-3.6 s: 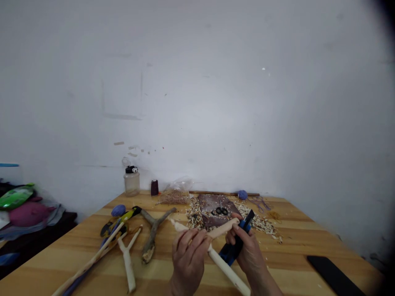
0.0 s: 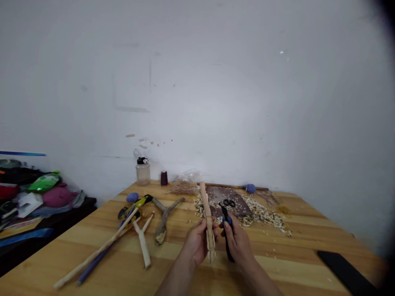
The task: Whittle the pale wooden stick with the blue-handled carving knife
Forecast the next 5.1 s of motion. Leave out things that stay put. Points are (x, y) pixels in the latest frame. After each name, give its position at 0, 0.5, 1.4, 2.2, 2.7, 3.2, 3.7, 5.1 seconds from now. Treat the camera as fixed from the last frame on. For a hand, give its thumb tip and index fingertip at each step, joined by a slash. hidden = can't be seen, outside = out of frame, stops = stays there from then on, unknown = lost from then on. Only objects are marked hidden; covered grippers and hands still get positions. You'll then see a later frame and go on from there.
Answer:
pale Y-shaped wooden stick: (209, 223) (209, 223) (206, 222) (205, 219) (203, 217) (204, 218) (208, 218) (207, 223)
blue-handled carving knife: (228, 226) (225, 225) (228, 223) (220, 226) (219, 227) (218, 228) (222, 231) (221, 230)
right hand: (226, 224)/(224, 214) (222, 228)/(219, 218) (226, 224)/(223, 214) (220, 229)/(217, 221) (220, 231)/(217, 227) (220, 234)/(218, 233) (219, 231)/(218, 232) (221, 229)/(217, 226)

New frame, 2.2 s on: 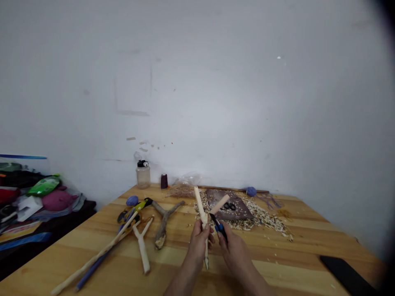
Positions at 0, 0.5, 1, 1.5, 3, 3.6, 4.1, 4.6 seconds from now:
blue-handled carving knife: (221, 230) (219, 231) (219, 232) (223, 235) (222, 234) (220, 233) (221, 234) (231, 244)
left hand: (212, 225)/(209, 223) (207, 221)/(208, 228) (209, 225)/(209, 230) (209, 228)/(209, 230) (214, 228)/(213, 227) (215, 239)/(213, 234) (214, 235)/(212, 230) (212, 235)/(210, 228)
right hand: (221, 233)/(218, 225) (220, 235)/(217, 231) (220, 238)/(219, 237) (220, 235)/(219, 236) (221, 233)/(218, 230) (220, 236)/(218, 236) (219, 231)/(214, 231) (223, 224)/(222, 233)

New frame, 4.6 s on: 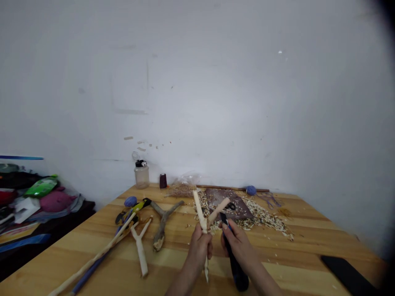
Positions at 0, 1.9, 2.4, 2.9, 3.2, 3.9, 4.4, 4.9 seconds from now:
blue-handled carving knife: (231, 245) (234, 245) (233, 246) (233, 241) (229, 233) (234, 242) stops
right hand: (222, 225)/(222, 234) (222, 227)/(222, 231) (221, 228)/(224, 235) (221, 230)/(224, 233) (225, 233)/(221, 225) (228, 238)/(220, 231) (228, 239)/(221, 234) (227, 238)/(221, 234)

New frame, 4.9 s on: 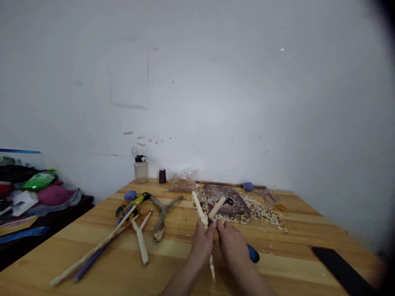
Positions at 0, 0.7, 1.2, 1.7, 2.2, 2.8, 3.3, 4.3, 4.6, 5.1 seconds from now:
blue-handled carving knife: (231, 236) (225, 230) (229, 224) (229, 225) (228, 234) (228, 239) (220, 228) (231, 239) (231, 243) (231, 242)
left hand: (216, 222)/(210, 226) (205, 217)/(213, 229) (200, 217)/(213, 234) (201, 217)/(214, 235) (197, 216)/(210, 234) (206, 219)/(209, 230) unknown
right hand: (225, 230)/(219, 227) (216, 226)/(214, 228) (220, 221)/(219, 216) (224, 223)/(221, 218) (224, 229)/(221, 230) (226, 233)/(220, 231) (215, 227)/(214, 228) (225, 233)/(217, 226) (223, 234)/(216, 230) (222, 232)/(215, 228)

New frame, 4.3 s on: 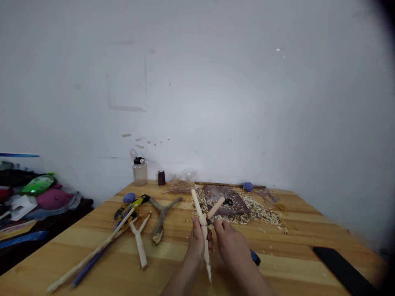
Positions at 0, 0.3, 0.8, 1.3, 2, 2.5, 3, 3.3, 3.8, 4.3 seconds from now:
blue-handled carving knife: (231, 240) (230, 244) (230, 244) (228, 244) (219, 233) (231, 245) (221, 233) (229, 229) (232, 224) (228, 233)
left hand: (194, 217)/(208, 236) (197, 217)/(208, 235) (206, 220)/(210, 228) (196, 216)/(211, 233) (198, 219)/(208, 231) unknown
right hand: (224, 234)/(216, 228) (223, 235)/(216, 231) (221, 234)/(215, 229) (218, 223)/(216, 226) (219, 230)/(217, 231) (223, 233)/(217, 232) (214, 227)/(211, 227) (220, 220)/(219, 223) (224, 219)/(224, 219) (222, 231)/(216, 225)

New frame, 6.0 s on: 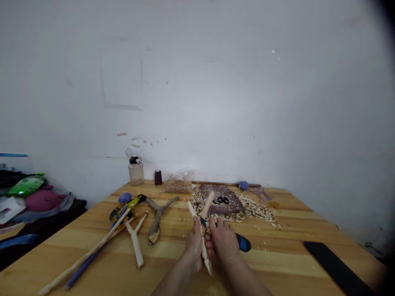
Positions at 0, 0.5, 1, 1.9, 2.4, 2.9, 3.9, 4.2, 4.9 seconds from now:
blue-handled carving knife: (225, 234) (223, 231) (216, 228) (223, 232) (224, 237) (222, 235) (218, 225) (223, 221) (219, 225)

